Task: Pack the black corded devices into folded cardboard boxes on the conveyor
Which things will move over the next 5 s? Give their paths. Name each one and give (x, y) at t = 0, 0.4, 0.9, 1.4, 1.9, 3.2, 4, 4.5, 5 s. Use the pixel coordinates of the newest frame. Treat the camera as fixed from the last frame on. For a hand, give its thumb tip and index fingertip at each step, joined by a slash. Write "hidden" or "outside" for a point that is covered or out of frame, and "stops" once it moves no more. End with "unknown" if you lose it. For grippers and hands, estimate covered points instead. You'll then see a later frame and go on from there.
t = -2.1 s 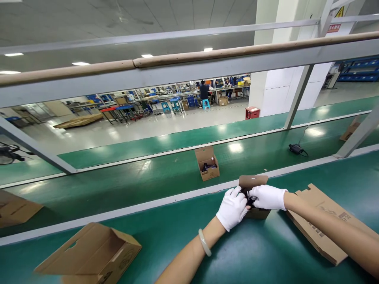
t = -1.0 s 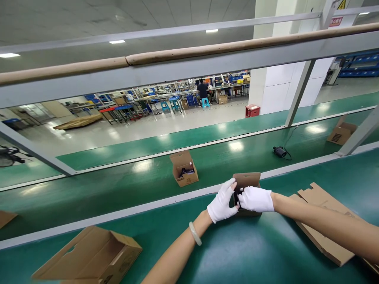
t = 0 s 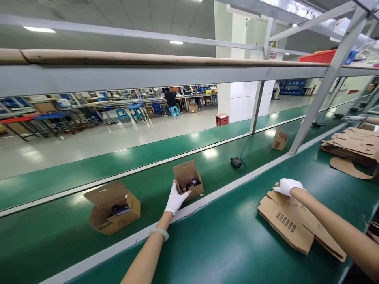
small brown cardboard box: (173, 234) (112, 250) stops
black corded device: (153, 247) (113, 258) stops
small brown cardboard box: (299, 221) (279, 223) outside outside outside (199, 266) (237, 197) stops
black corded device: (236, 163) (236, 163) (236, 163) (236, 163) (236, 163) (236, 163) (138, 203) outside outside
right hand: (276, 187)/(281, 190) (265, 183)/(268, 187) (219, 259)/(211, 255) outside outside/(224, 271) outside (216, 230)/(209, 216) (156, 273)/(140, 276) (160, 277)/outside

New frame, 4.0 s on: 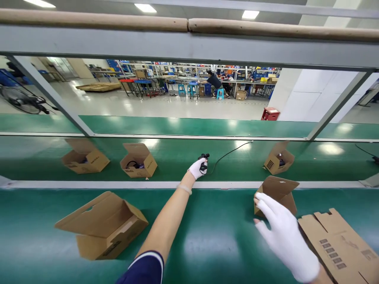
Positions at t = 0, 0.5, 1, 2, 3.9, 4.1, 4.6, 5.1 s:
small brown cardboard box: (277, 197) (277, 197) (277, 197) (277, 197) (254, 162) (243, 164) stops
black corded device: (203, 163) (165, 192) (146, 226) (172, 251) (252, 166) (240, 166) stops
small brown cardboard box: (340, 248) (340, 248) (340, 248) (340, 248) (351, 261) (346, 256) (273, 257) outside
left hand: (208, 156)/(211, 158) (191, 193)/(188, 176) (173, 212)/(181, 192) (197, 249)/(193, 214) (243, 167)/(234, 161) (262, 196)/(255, 188) (248, 199)/(243, 200) (221, 236)/(222, 256)
right hand: (260, 216)/(255, 201) (218, 217)/(207, 212) (210, 222)/(204, 228) (220, 249)/(213, 252) (335, 208)/(340, 215) (331, 204)/(337, 209) (294, 242)/(300, 245) outside/(242, 265)

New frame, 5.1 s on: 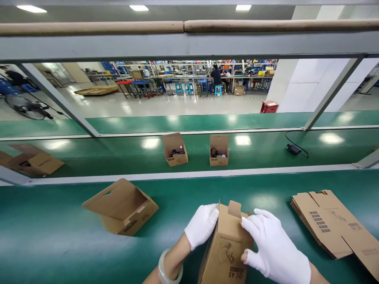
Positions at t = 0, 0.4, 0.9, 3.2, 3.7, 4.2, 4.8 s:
small brown cardboard box: (227, 248) (225, 251) (227, 254) (275, 191) stops
black corded device: (294, 149) (294, 149) (294, 149) (239, 150) (224, 150) (195, 189) (158, 192)
left hand: (222, 206)/(223, 223) (220, 212)/(218, 224) outside/(230, 238) (243, 148)/(238, 148) (223, 152)/(226, 153) (192, 200)/(200, 182) (159, 181)/(174, 179)
right hand: (239, 250)/(240, 227) (230, 249)/(235, 228) outside/(236, 275) (303, 211)/(301, 199) (248, 193)/(246, 177) (222, 196)/(212, 189) (206, 243)/(200, 240)

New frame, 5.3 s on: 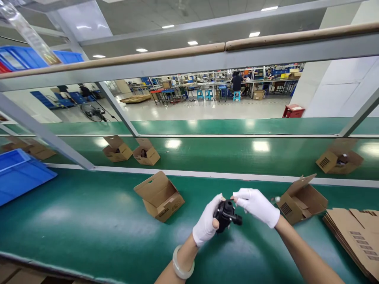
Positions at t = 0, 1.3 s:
black corded device: (226, 215) (316, 198)
left hand: (215, 221)/(226, 200) (309, 186)/(305, 172)
right hand: (237, 200)/(233, 205) (321, 197)/(309, 195)

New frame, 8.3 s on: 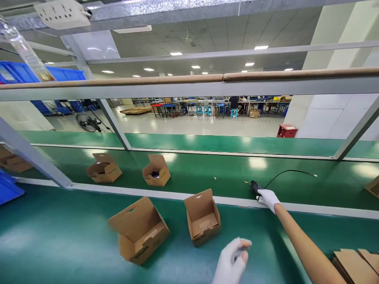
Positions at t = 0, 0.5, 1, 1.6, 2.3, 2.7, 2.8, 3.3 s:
black corded device: (256, 189) (249, 215) (238, 243) (204, 221) (207, 237) (220, 277) (210, 256) (199, 216)
left hand: (249, 244)/(250, 240) (253, 215)/(252, 209) (250, 271)/(239, 244) (200, 218)/(211, 215) (210, 258)/(207, 233) outside/(225, 260) (203, 283)/(214, 248) (211, 255)/(204, 230)

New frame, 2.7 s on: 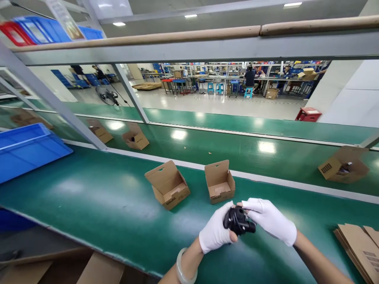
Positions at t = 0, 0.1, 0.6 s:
black corded device: (239, 221) (230, 207) (218, 180)
left hand: (239, 239)/(242, 211) (229, 220)/(233, 203) (227, 209)/(222, 191)
right hand: (248, 209)/(239, 212) (245, 211)/(234, 206) (221, 176)/(220, 175)

